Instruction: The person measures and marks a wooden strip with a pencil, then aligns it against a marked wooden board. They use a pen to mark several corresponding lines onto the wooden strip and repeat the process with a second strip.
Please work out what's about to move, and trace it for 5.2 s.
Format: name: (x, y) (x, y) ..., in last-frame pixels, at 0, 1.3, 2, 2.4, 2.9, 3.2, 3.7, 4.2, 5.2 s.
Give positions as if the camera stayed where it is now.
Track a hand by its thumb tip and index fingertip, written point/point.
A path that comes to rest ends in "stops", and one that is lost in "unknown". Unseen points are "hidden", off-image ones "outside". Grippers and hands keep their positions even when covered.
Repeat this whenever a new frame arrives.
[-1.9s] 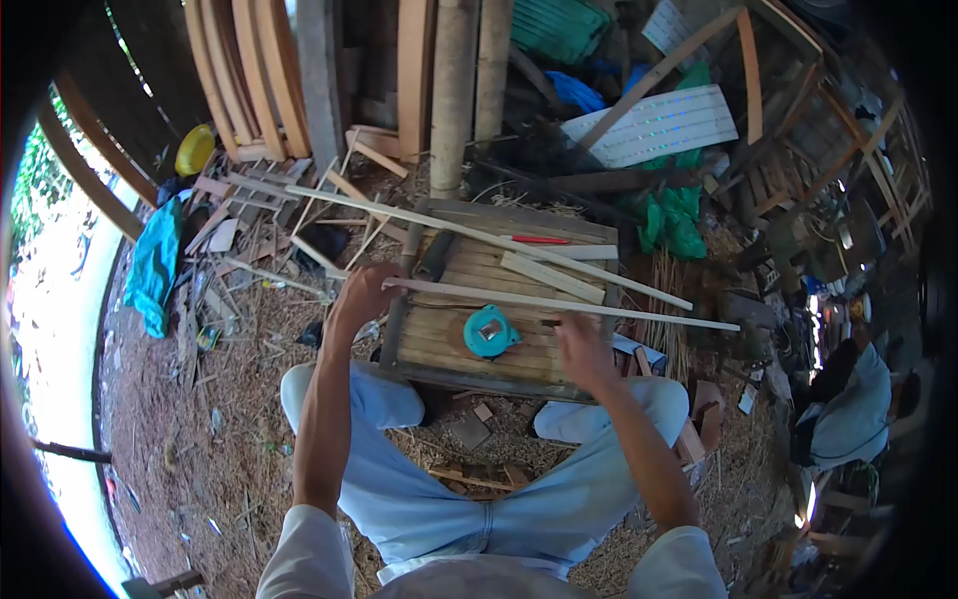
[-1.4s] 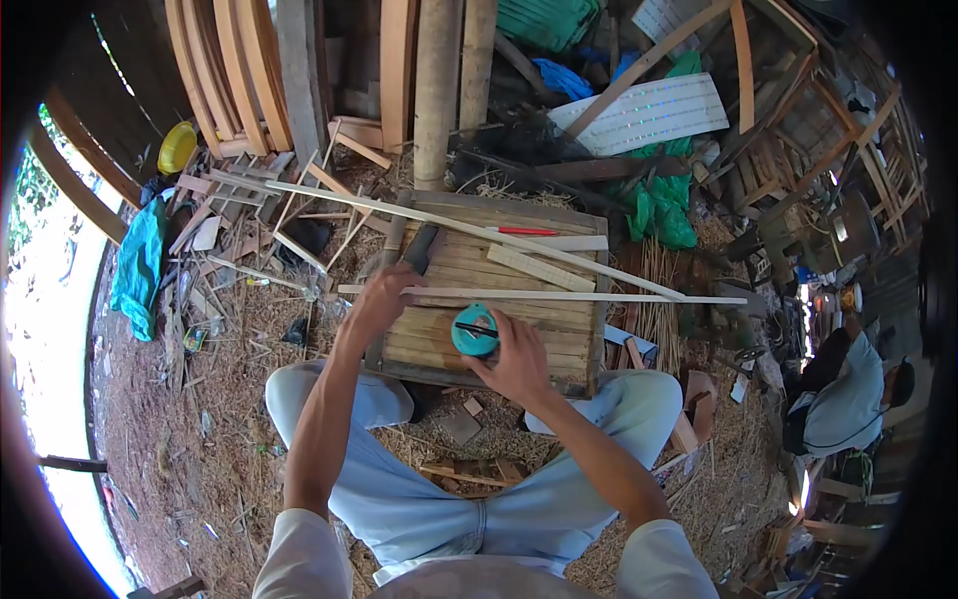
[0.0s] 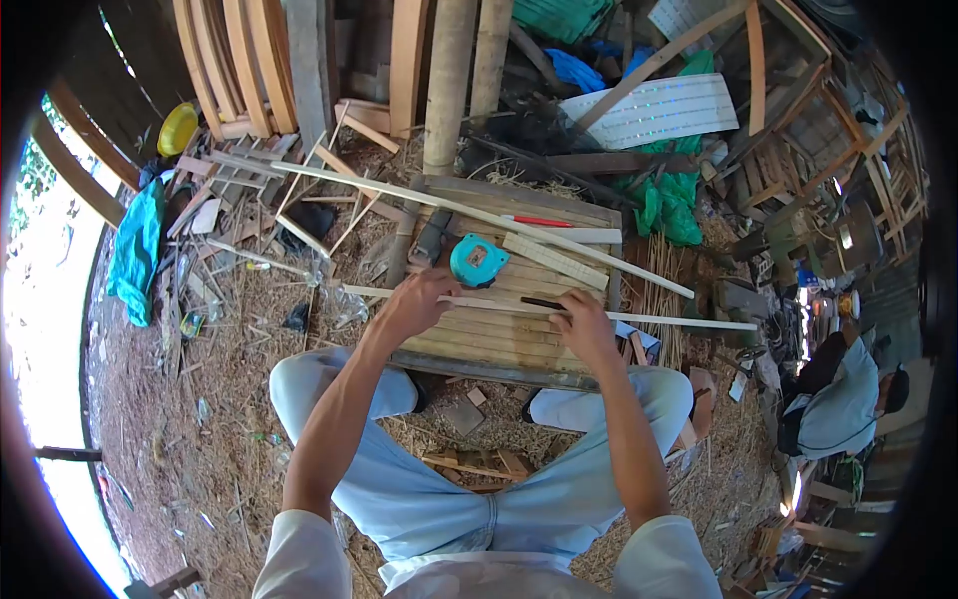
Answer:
long thin wooden strip: (548, 310) (562, 319) (577, 317) (578, 315) (579, 317) (579, 318) (595, 317) stops
short wooden board marked with lines: (555, 261) (547, 260) (541, 301) (531, 309) (508, 327) (501, 345) stops
black pen: (545, 304) (570, 272) (558, 335) (526, 336) (514, 341) (509, 356) (537, 321) (533, 321) (599, 316)
left hand: (448, 305)/(454, 289) (456, 317)/(461, 300) (496, 331)/(502, 315) (496, 321)/(503, 306) (499, 312)/(492, 294) (504, 322)/(492, 295) (503, 354)/(509, 296) stops
right hand: (554, 315)/(556, 298) (580, 282)/(582, 260) (526, 338)/(547, 309) (526, 342)/(546, 307) (507, 360)/(523, 319) (510, 372)/(518, 338) (540, 328)/(543, 315) (539, 331)/(542, 316) (587, 300)/(574, 304)

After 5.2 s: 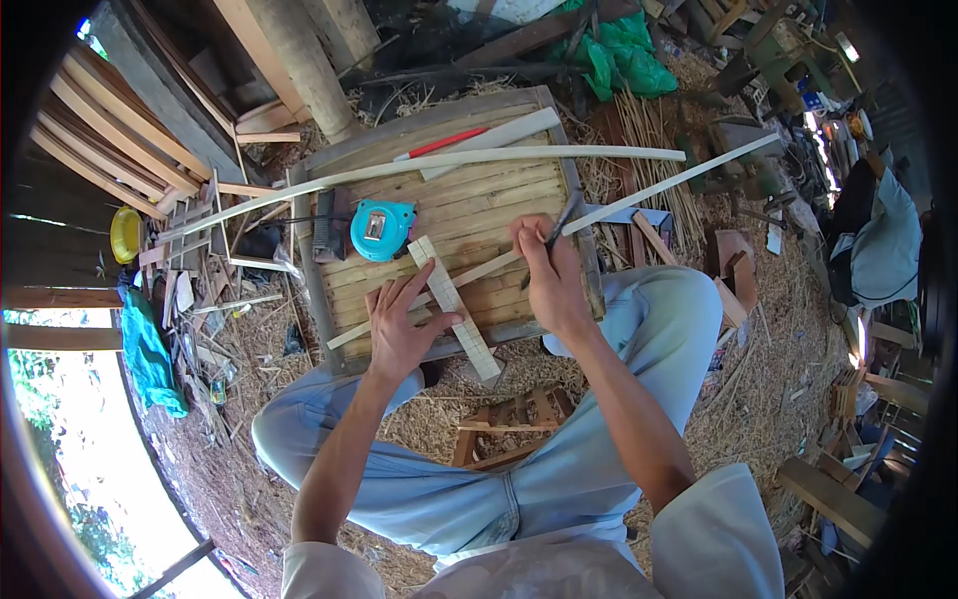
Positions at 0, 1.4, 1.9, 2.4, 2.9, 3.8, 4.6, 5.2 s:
long thin wooden strip: (566, 229) (544, 239) (551, 237) (555, 234) (551, 237) (522, 243) (488, 255) (498, 253)
short wooden board marked with lines: (454, 307) (453, 307) (452, 307) (454, 307) (455, 307) (485, 196) stops
black pen: (551, 238) (521, 281) (522, 282) (519, 292) (517, 290) (513, 170) (470, 205) (499, 186)
left hand: (458, 319)/(429, 257) (459, 320)/(432, 258) (459, 321)/(432, 257) (458, 319)/(432, 257) (456, 317)/(429, 256) (431, 297)/(422, 269) (392, 297)/(386, 280) (402, 293)/(393, 278)
right hand: (524, 224)/(514, 232) (469, 282)/(471, 275) (471, 282)/(475, 276) (470, 284)/(480, 283) (473, 288)/(481, 287) (516, 206)/(528, 188) (475, 217)/(471, 207) (508, 210)/(504, 177)

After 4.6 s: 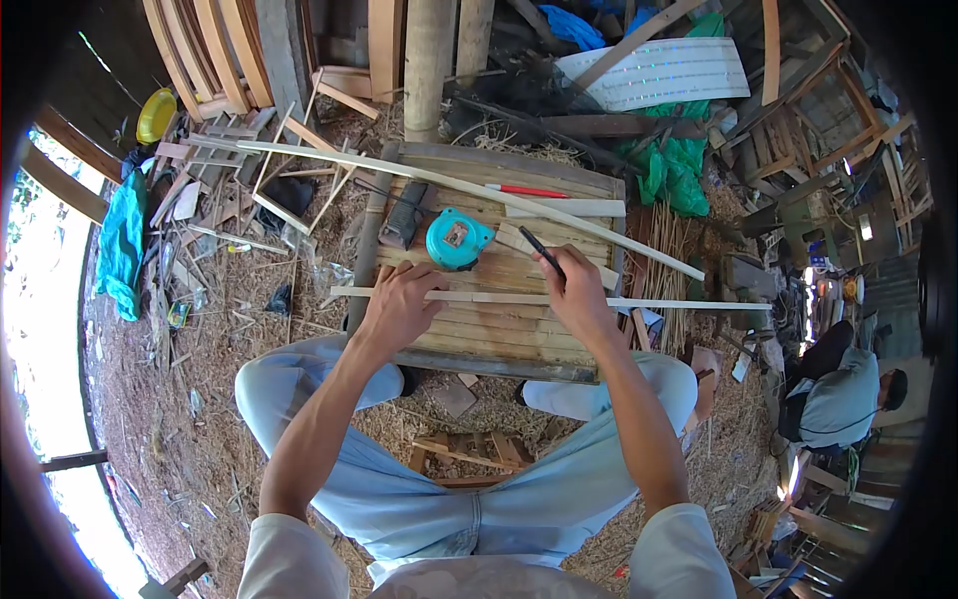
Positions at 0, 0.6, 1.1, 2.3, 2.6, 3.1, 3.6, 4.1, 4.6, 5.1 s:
long thin wooden strip: (542, 299) (548, 301) (559, 302) (582, 318) (580, 316) (601, 312) (609, 309) stops
short wooden board marked with lines: (554, 256) (548, 250) (497, 330) (434, 289) (436, 291) (450, 292) (465, 292) (471, 291) (466, 293) (464, 300)
black pen: (543, 253) (563, 247) (532, 326) (466, 274) (466, 277) (524, 280) (534, 288) (546, 290) (549, 289) (538, 286)
left hand: (440, 302)/(442, 285) (450, 302)/(447, 285) (393, 301)/(387, 286) (374, 299)/(373, 283) (371, 287)/(377, 284) (375, 286)/(379, 287) (403, 298)/(397, 272) (419, 313)/(427, 288) (407, 311)/(418, 270) (401, 316)/(414, 281)
right hand: (544, 264)/(542, 255) (562, 269)/(569, 241) (528, 344)/(530, 315) (455, 312)/(464, 264) (458, 318)/(464, 267) (513, 323)/(527, 277) (531, 314)/(531, 276) (534, 318)/(549, 290) (532, 315)/(544, 297) (531, 316)/(539, 270)

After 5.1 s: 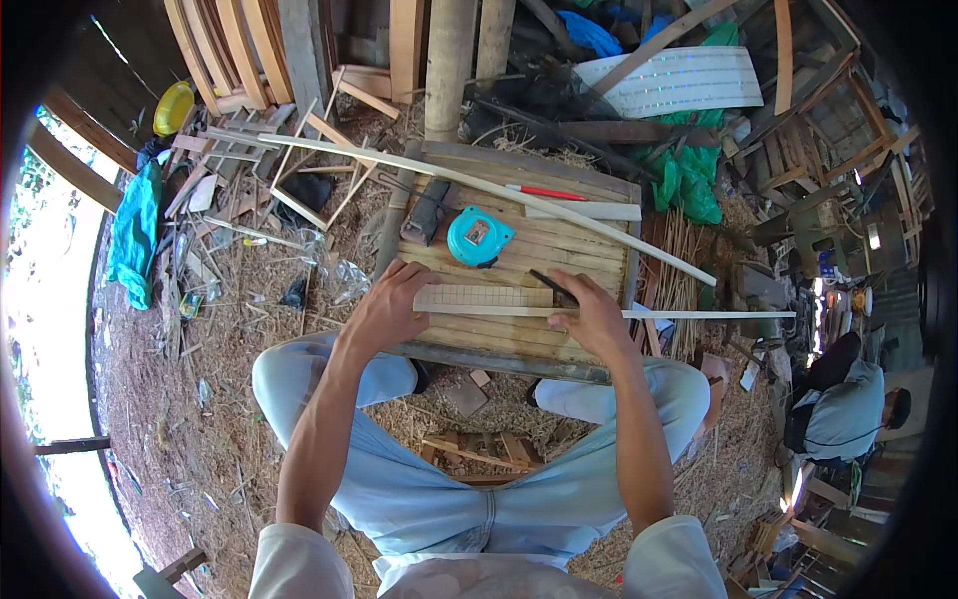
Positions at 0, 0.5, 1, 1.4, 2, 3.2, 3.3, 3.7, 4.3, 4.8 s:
long thin wooden strip: (624, 313) (628, 316) (624, 313) (627, 311) (624, 284) (629, 306) (628, 306) (614, 303) stops
short wooden board marked with lines: (484, 297) (481, 284) (491, 290) (483, 290) (486, 299) (486, 299) (486, 299) (482, 302) (476, 298) (504, 277)
black pen: (555, 286) (552, 287) (552, 280) (545, 292) (554, 277) (553, 291) (551, 292) (526, 315) (538, 307) (592, 289)
left hand: (420, 311)/(435, 277) (422, 294)/(433, 258) (425, 286)/(439, 268) (421, 284)/(428, 266) (424, 278)/(427, 266) (423, 277)/(429, 261) (423, 279)/(427, 263) (421, 280)/(429, 263) (409, 266)/(420, 250) (410, 264)/(418, 255)
right hand: (548, 315)/(557, 270) (549, 310)/(552, 273) (539, 307)/(553, 272) (552, 310)/(557, 284) (553, 288)/(560, 271) (555, 314)/(558, 277) (552, 320)/(551, 278) (535, 332)/(539, 303) (541, 324)/(543, 296) (570, 301)/(580, 271)

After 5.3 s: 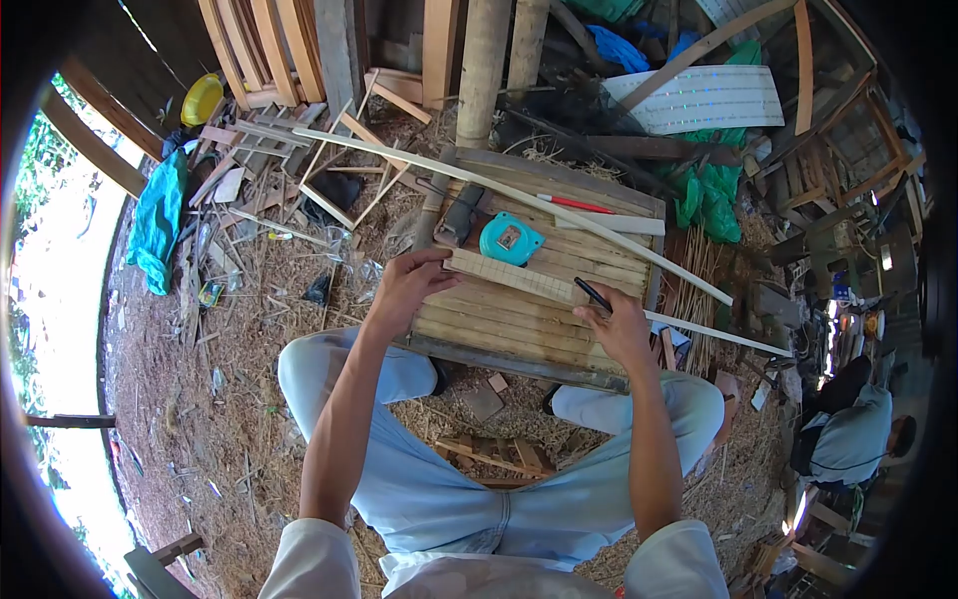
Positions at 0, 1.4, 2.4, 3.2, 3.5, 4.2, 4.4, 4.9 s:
black pen: (594, 295) (601, 282) (600, 280) (628, 267) (625, 265) (619, 264) stops
right hand: (574, 308)/(587, 280) (589, 309)/(597, 280) (587, 286)/(595, 263) (591, 281)/(592, 275) (590, 280)/(590, 275) stops

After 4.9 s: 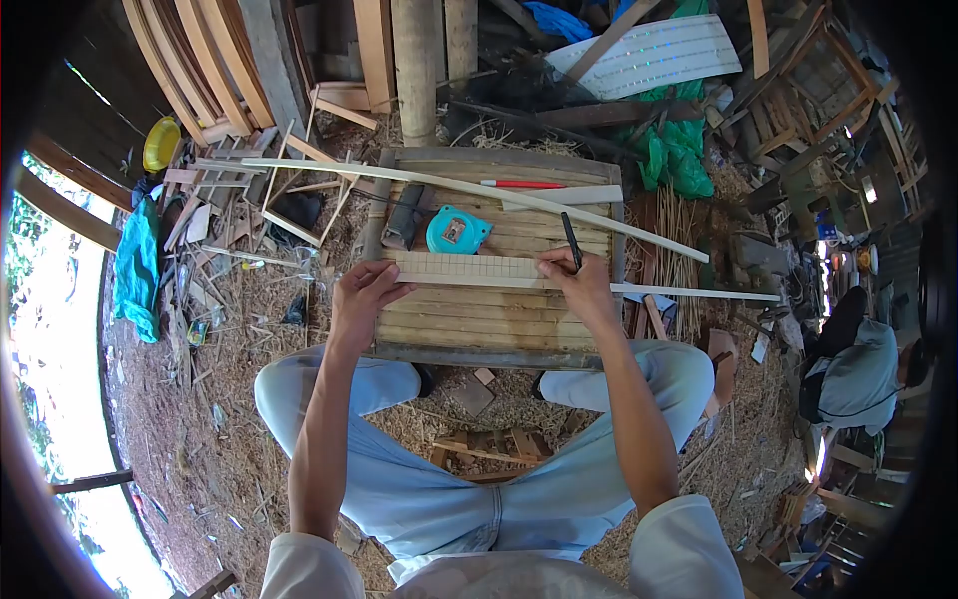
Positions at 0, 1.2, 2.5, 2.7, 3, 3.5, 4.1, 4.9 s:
long thin wooden strip: (614, 288) (612, 287) (565, 306) (562, 306) (571, 306) stops
short wooden board marked with lines: (465, 267) (465, 265) (417, 293) stops
black pen: (572, 241) (571, 240) (506, 267) (499, 274) (491, 294) (497, 275) (491, 289) (490, 290)
left hand: (391, 263)/(395, 262) (386, 268)/(396, 263) (354, 294)/(353, 292) stops
right hand: (540, 262)/(540, 254) (542, 262)/(540, 257) (484, 288)/(485, 279) (486, 288)/(489, 277) (485, 311)/(495, 283) (481, 310)/(492, 284) stops

